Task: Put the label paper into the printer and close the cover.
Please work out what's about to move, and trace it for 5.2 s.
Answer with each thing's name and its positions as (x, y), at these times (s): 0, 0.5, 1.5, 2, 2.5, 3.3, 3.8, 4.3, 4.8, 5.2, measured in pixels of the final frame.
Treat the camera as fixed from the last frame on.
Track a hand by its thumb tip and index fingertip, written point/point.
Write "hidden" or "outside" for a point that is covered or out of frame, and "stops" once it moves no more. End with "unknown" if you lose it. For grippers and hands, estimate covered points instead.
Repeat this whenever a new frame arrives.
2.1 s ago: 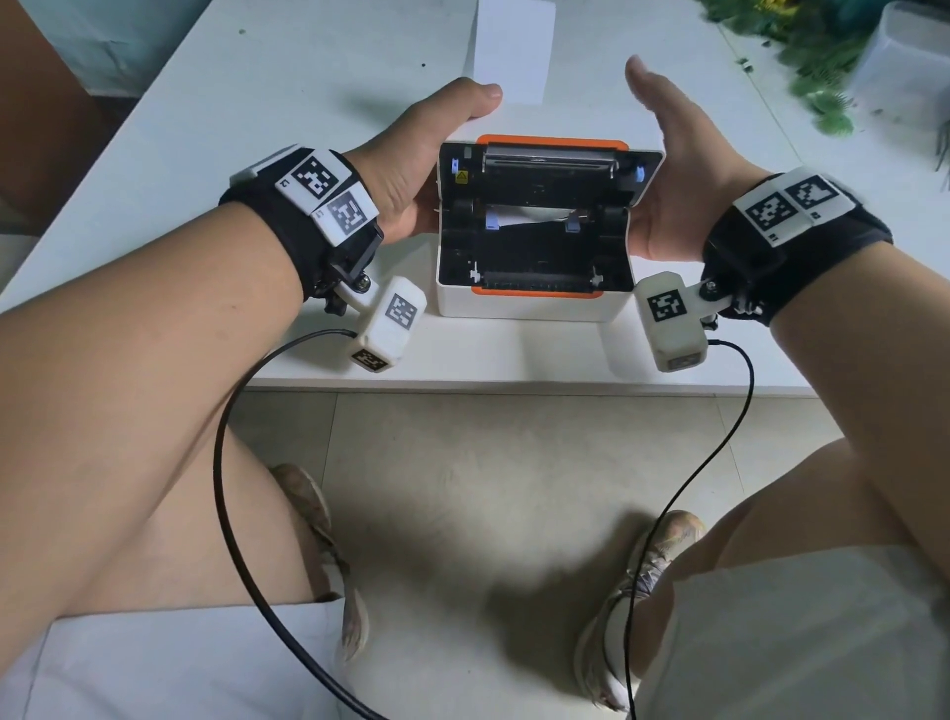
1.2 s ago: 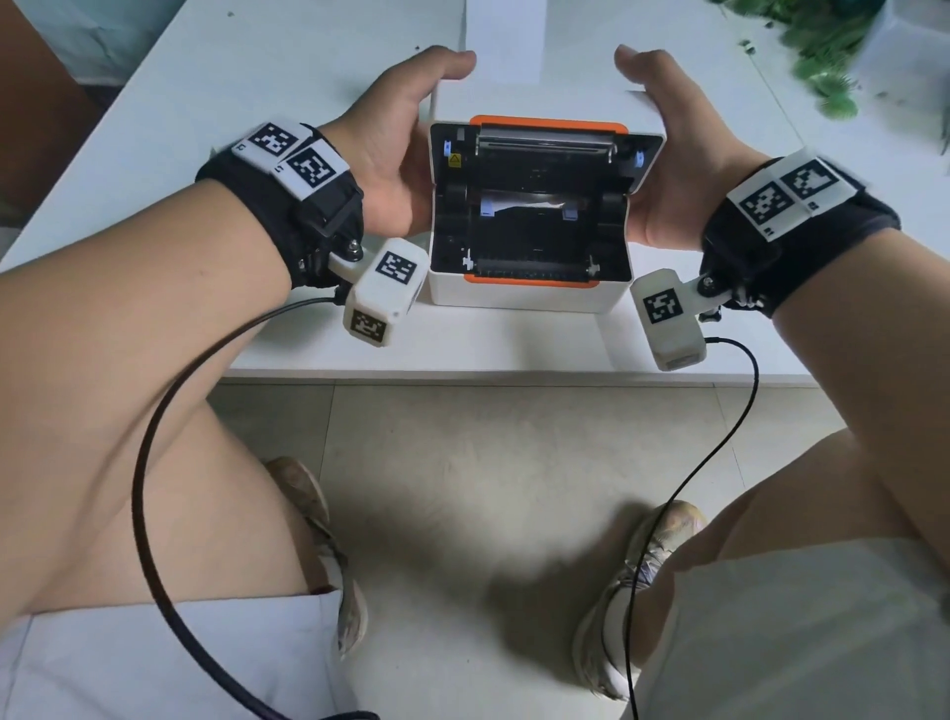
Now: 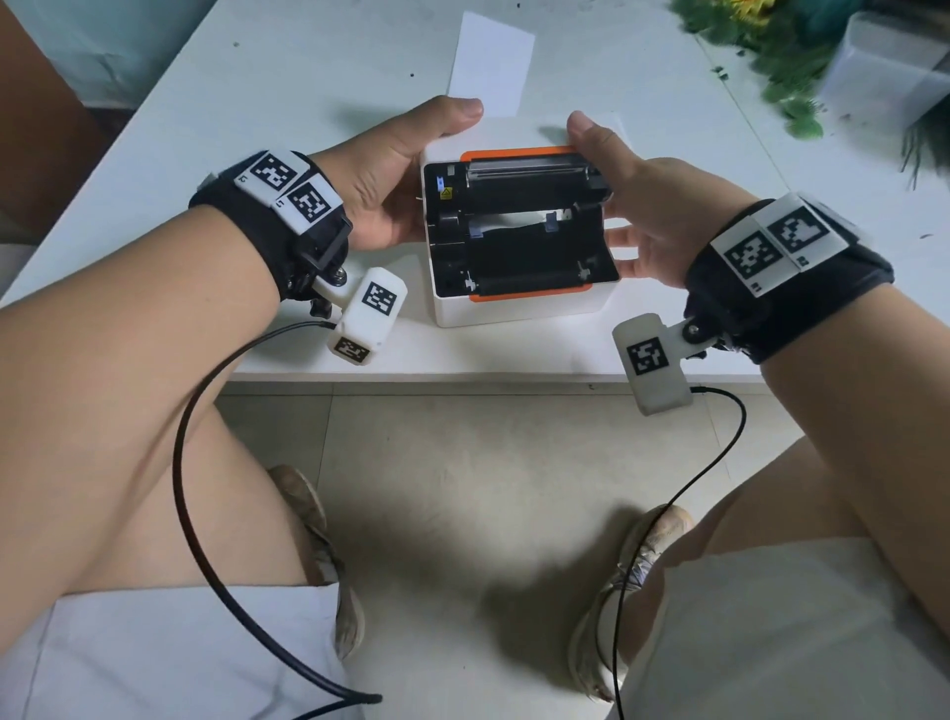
white and orange label printer: (521, 230) (524, 230) (523, 228) (523, 229) (522, 229) (521, 231) (522, 233) (516, 242) (509, 239) (514, 210)
white label paper strip: (491, 65) (498, 68) (489, 86) (487, 91) (499, 95) (498, 96) (494, 74) (499, 72) (504, 83) (489, 65)
left hand: (482, 124)/(500, 158) (478, 121)/(504, 158) (474, 120)/(506, 164) (476, 123)/(508, 161) (484, 133)/(499, 161) (492, 143)/(506, 171) (500, 145)/(502, 164) (499, 136)/(491, 178) (488, 127)/(500, 157) (489, 117)/(489, 161)
right hand: (560, 105)/(557, 181) (574, 113)/(540, 172) (575, 113)/(548, 155) (571, 121)/(538, 160) (570, 118)/(540, 153) (572, 120)/(532, 158) (567, 129)/(539, 175) (553, 122)/(527, 182) (546, 130)/(527, 190) (554, 107)/(536, 163)

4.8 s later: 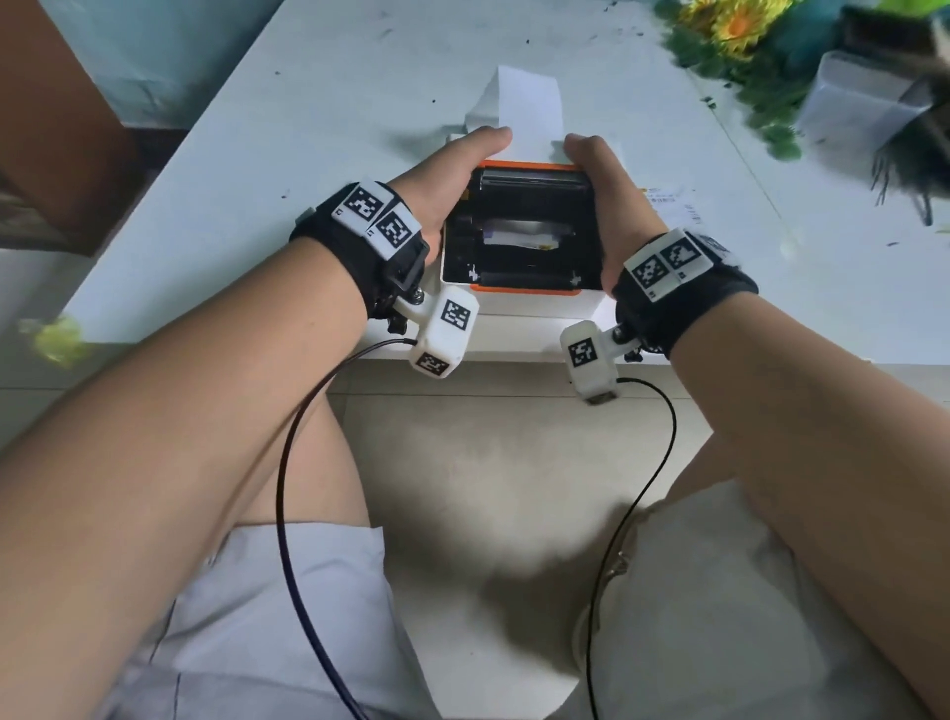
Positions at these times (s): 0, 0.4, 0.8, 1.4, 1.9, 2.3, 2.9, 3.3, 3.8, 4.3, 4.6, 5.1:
white and orange label printer: (524, 236) (528, 212) stops
white label paper strip: (522, 105) (510, 90) (516, 84) (518, 89) (524, 241) (526, 247) (537, 262) (533, 262) (533, 255) (532, 255) (532, 257) (525, 262)
left hand: (508, 141)/(518, 166) (509, 133)/(507, 170) (511, 130)/(513, 162) (517, 121)/(496, 166) (515, 124)/(500, 168) (519, 125)/(500, 165) (518, 125)/(495, 173) (526, 120)/(503, 163) (528, 125)/(507, 163) (523, 132)/(514, 162) (532, 124)/(506, 158) (531, 109)/(501, 157)
right hand: (557, 143)/(540, 195) (564, 125)/(548, 173) (563, 124)/(548, 174) (562, 125)/(549, 181) (567, 126)/(552, 178) (565, 123)/(548, 177) (564, 121)/(547, 179) (565, 125)/(548, 182) (565, 132)/(556, 168) (571, 134)/(547, 151) (574, 139)/(558, 157) (559, 139)/(552, 169)

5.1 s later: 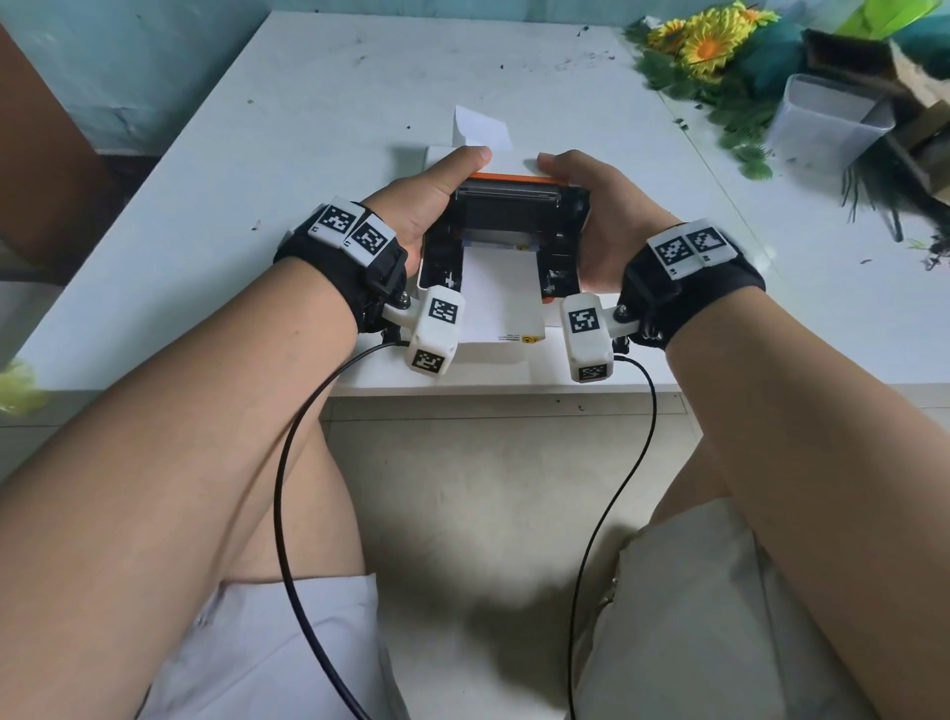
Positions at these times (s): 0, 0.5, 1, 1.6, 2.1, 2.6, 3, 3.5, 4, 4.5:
white and orange label printer: (502, 238) (503, 238) (503, 238) (504, 239) (504, 243) (501, 264) (503, 271) (503, 268) (506, 265) (503, 259)
left hand: (499, 142)/(474, 186) (500, 149)/(481, 187) (489, 161)/(496, 182) (486, 152)/(497, 174) (475, 173)/(489, 178) (470, 234)/(464, 205) (478, 267)/(473, 227) (492, 259)/(484, 220) (502, 251)/(485, 217) (454, 227)/(432, 229)
right hand: (530, 170)/(524, 199) (532, 168)/(523, 193) (537, 167)/(526, 187) (539, 165)/(526, 183) (543, 186)/(532, 193) (553, 243)/(538, 194) (553, 276)/(535, 210) (547, 278)/(531, 216) (515, 241)/(545, 195) (539, 213)/(574, 180)

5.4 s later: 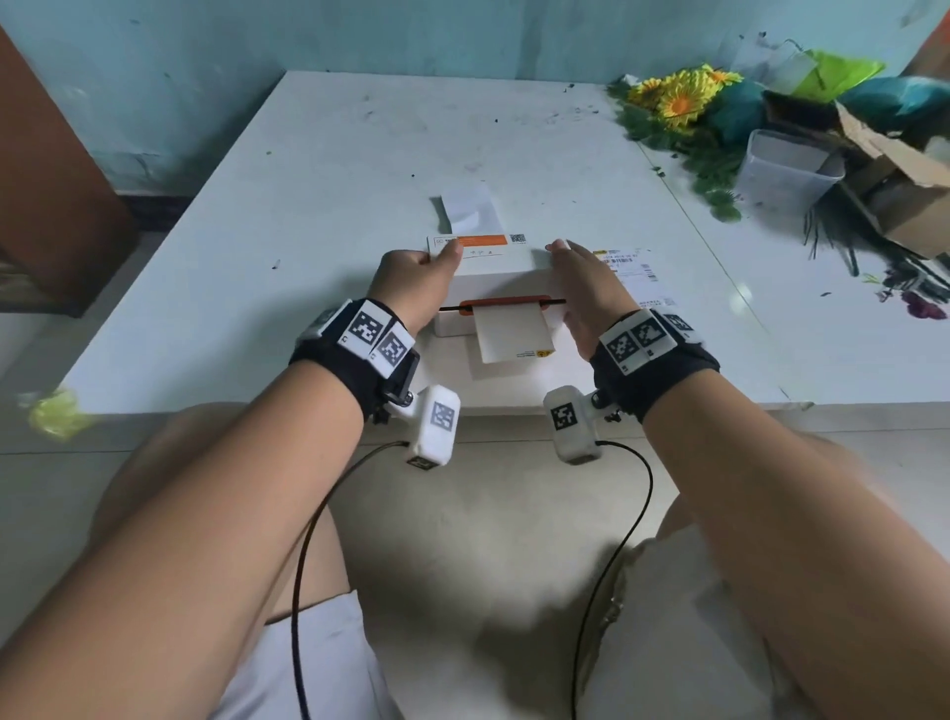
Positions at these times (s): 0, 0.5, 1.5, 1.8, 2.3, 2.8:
left hand: (456, 243)/(449, 279) (453, 237)/(458, 262) (451, 251)/(449, 274) (444, 253)/(449, 258) (431, 254)/(431, 246) (436, 258)/(418, 263)
right hand: (553, 251)/(543, 272) (557, 265)/(543, 267) (554, 258)/(566, 235) (549, 255)/(563, 233) (553, 265)/(561, 242) (550, 257)/(560, 245)

